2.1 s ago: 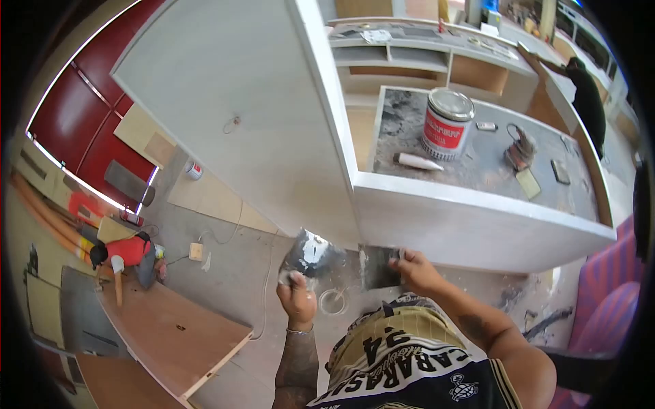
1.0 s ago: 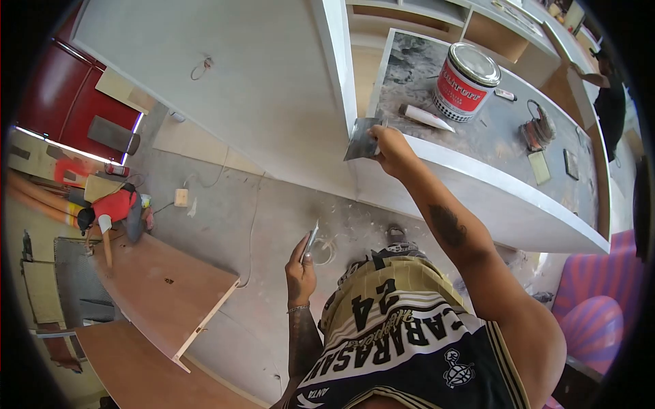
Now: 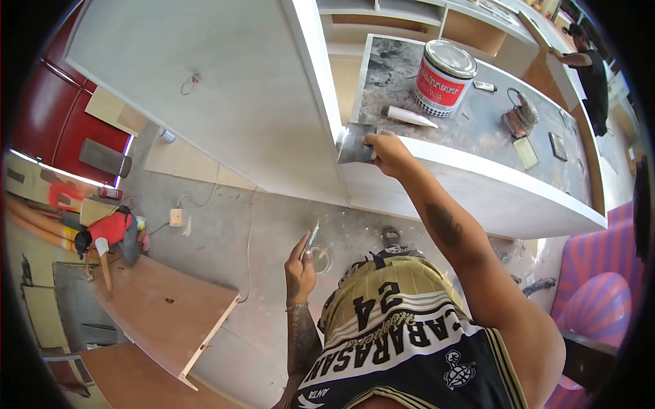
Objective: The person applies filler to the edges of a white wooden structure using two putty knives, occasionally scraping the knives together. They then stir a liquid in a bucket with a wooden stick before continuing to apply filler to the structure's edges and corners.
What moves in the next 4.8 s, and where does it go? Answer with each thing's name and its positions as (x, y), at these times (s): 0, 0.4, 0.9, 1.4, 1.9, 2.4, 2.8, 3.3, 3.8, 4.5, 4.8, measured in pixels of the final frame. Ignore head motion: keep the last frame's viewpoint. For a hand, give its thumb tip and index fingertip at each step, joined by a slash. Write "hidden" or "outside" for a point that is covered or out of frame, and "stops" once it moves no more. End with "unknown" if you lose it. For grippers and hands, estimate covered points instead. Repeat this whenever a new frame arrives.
metal putty knife with white filler: (311, 238) (309, 243) (319, 230) (323, 227) (304, 217) (300, 231) (305, 225) (308, 232) (318, 227) (324, 231) (330, 231)
plain metal putty knife: (356, 144) (340, 138) (356, 142) (346, 100) (334, 209) (349, 145) (361, 140) (339, 106) (349, 136) (345, 140) (360, 157)
left hand: (310, 248)/(308, 234) (307, 250)/(303, 238) (318, 238)/(314, 226) (321, 236)/(314, 224) (286, 218)/(298, 204) (280, 235)/(287, 222) (288, 228)/(296, 215) (292, 231)/(299, 220) (304, 230)/(308, 218) (312, 236)/(314, 223) (315, 229)/(320, 214)
right hand: (363, 137)/(362, 137) (337, 140)/(336, 134) (364, 141)/(358, 140) (344, 98)/(335, 91) (365, 227)/(338, 218) (348, 138)/(343, 132) (366, 147)/(357, 133) (341, 130)/(345, 94) (348, 145)/(347, 129) (345, 151)/(346, 132) (381, 190)/(374, 155)

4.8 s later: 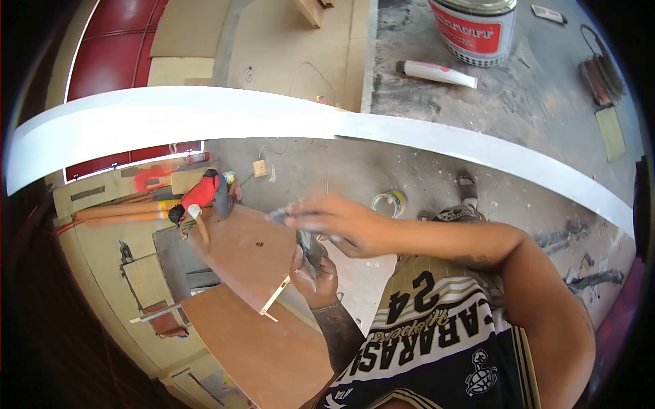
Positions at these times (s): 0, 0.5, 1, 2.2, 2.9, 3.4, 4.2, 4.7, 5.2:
metal putty knife with white filler: (309, 251) (336, 225) (351, 237) (337, 247) (344, 245) (342, 242) (330, 258) (301, 272) (296, 285)
plain metal putty knife: (289, 217) (368, 215) (343, 138) (330, 136) (336, 139) (283, 141) (305, 153) (283, 294) (195, 176)
left hand: (294, 250)/(300, 235) (346, 250)/(341, 236) (352, 245)/(346, 229) (336, 257)/(335, 244) (344, 254)/(342, 241) (342, 252)/(339, 240) (330, 267)/(328, 253) (284, 268)/(293, 257) (282, 284)/(287, 274)
right hand: (332, 234)/(292, 222) (375, 200)/(361, 204) (346, 132)/(341, 130) (331, 131)/(328, 124) (339, 135)/(336, 126) (272, 138)/(273, 130) (299, 151)/(304, 141) (307, 294)/(267, 299) (196, 185)/(188, 170)

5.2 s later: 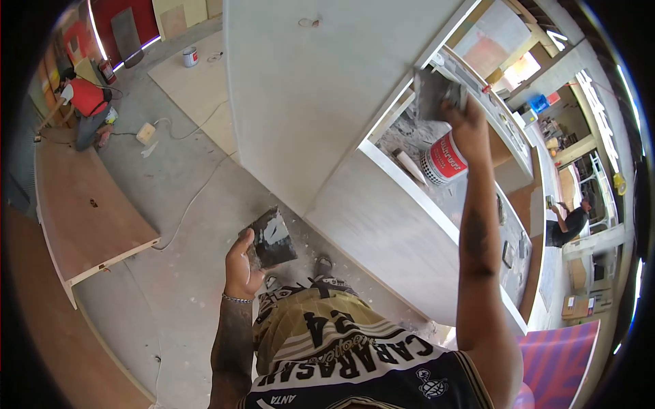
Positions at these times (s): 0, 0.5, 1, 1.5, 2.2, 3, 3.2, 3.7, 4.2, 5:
metal putty knife with white filler: (270, 239) (243, 260) (249, 262) (255, 264) (295, 241) (336, 310) (354, 337) (359, 372) (393, 379) (385, 381)
plain metal putty knife: (437, 96) (383, 134) (411, 119) (355, 171) (340, 261) (362, 317) (361, 354) (385, 359) (385, 380) (396, 375)
left hand: (249, 229)/(261, 221) (223, 256)/(230, 251) (230, 257)/(238, 250) (237, 258)/(245, 250) (279, 231)/(289, 227) (332, 298)/(336, 303) (351, 329)/(346, 332) (363, 360)/(361, 361) (380, 385)/(392, 376) (376, 385)/(390, 375)
right hand: (447, 104)/(445, 94) (395, 138)/(394, 132) (418, 125)/(414, 114) (362, 171)/(363, 167) (355, 287)/(347, 266) (362, 337)/(363, 322) (371, 366)/(368, 355) (383, 367)/(385, 358) (380, 374)/(378, 384) (407, 374)/(402, 370)

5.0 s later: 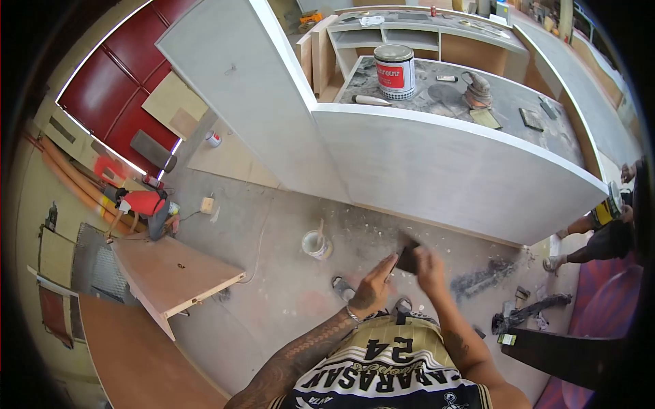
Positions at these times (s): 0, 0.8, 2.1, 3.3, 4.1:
metal putty knife with white filler: (394, 266) (384, 281) (378, 268) (390, 271) (388, 276)
plain metal putty knife: (409, 259) (424, 268) (396, 275) (406, 280) hidden
left hand: (389, 275)/(394, 255) (374, 274)/(378, 275) (379, 280)/(386, 260) (384, 285)/(393, 274) (381, 285)/(389, 273)
right hand: (418, 251)/(418, 253) (427, 273)/(426, 263) (397, 283)/(397, 264) (405, 283)/(405, 265) (404, 285)/(403, 268)

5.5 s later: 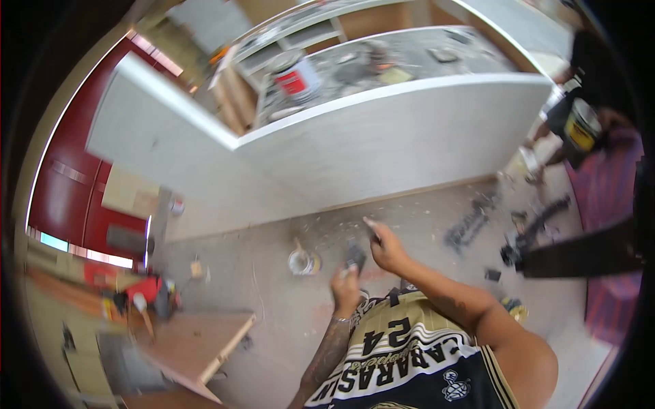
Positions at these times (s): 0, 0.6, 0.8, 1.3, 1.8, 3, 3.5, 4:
metal putty knife with white filler: (354, 260) (301, 257) (354, 261) (325, 265) (340, 283) (304, 281) hidden hidden
plain metal putty knife: (370, 229) (365, 261) (377, 261) (373, 270) (348, 245) (307, 254) (295, 262) (300, 263)
left hand: (352, 267)/(353, 262) (306, 261)/(306, 252) (344, 276)/(341, 258) (319, 264)/(320, 258) (328, 280)/(334, 285) (299, 284)/(302, 286) (312, 278)/(312, 278) (307, 273)/(308, 273)
right hand: (368, 246)/(359, 229) (373, 244)/(372, 254) (359, 254)/(362, 266) (373, 258)/(376, 264) (356, 247)/(348, 239) (295, 250)/(305, 243) (289, 260)/(287, 259) (293, 258)/(292, 257)

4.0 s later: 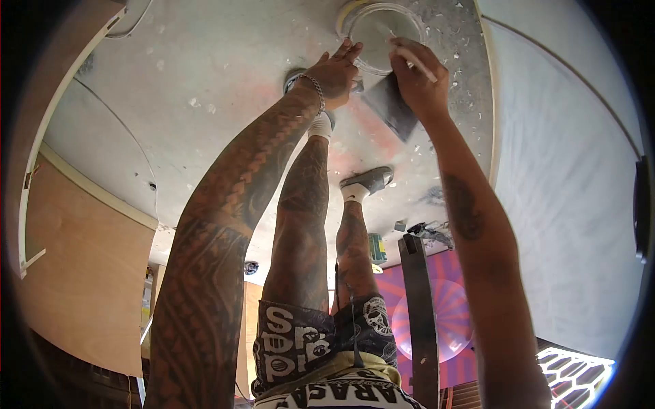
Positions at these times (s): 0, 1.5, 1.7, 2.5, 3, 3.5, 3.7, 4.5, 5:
metal putty knife with white filler: hidden (373, 81) (365, 70) outside outside hidden hidden hidden hidden
plain metal putty knife: (392, 105) (430, 302) (429, 186) outside outside outside outside hidden hidden
wooden stirring stick: (407, 56) (446, 172) (444, 98) hidden hidden (469, 80) stops
left hand: (347, 81)/(346, 75) (367, 68)/(352, 73) (350, 96)/(350, 75) outside outside unknown
right hand: (395, 53)/(394, 46) (455, 242)/(465, 228) (467, 124)/(458, 114) outside outside outside outside unknown

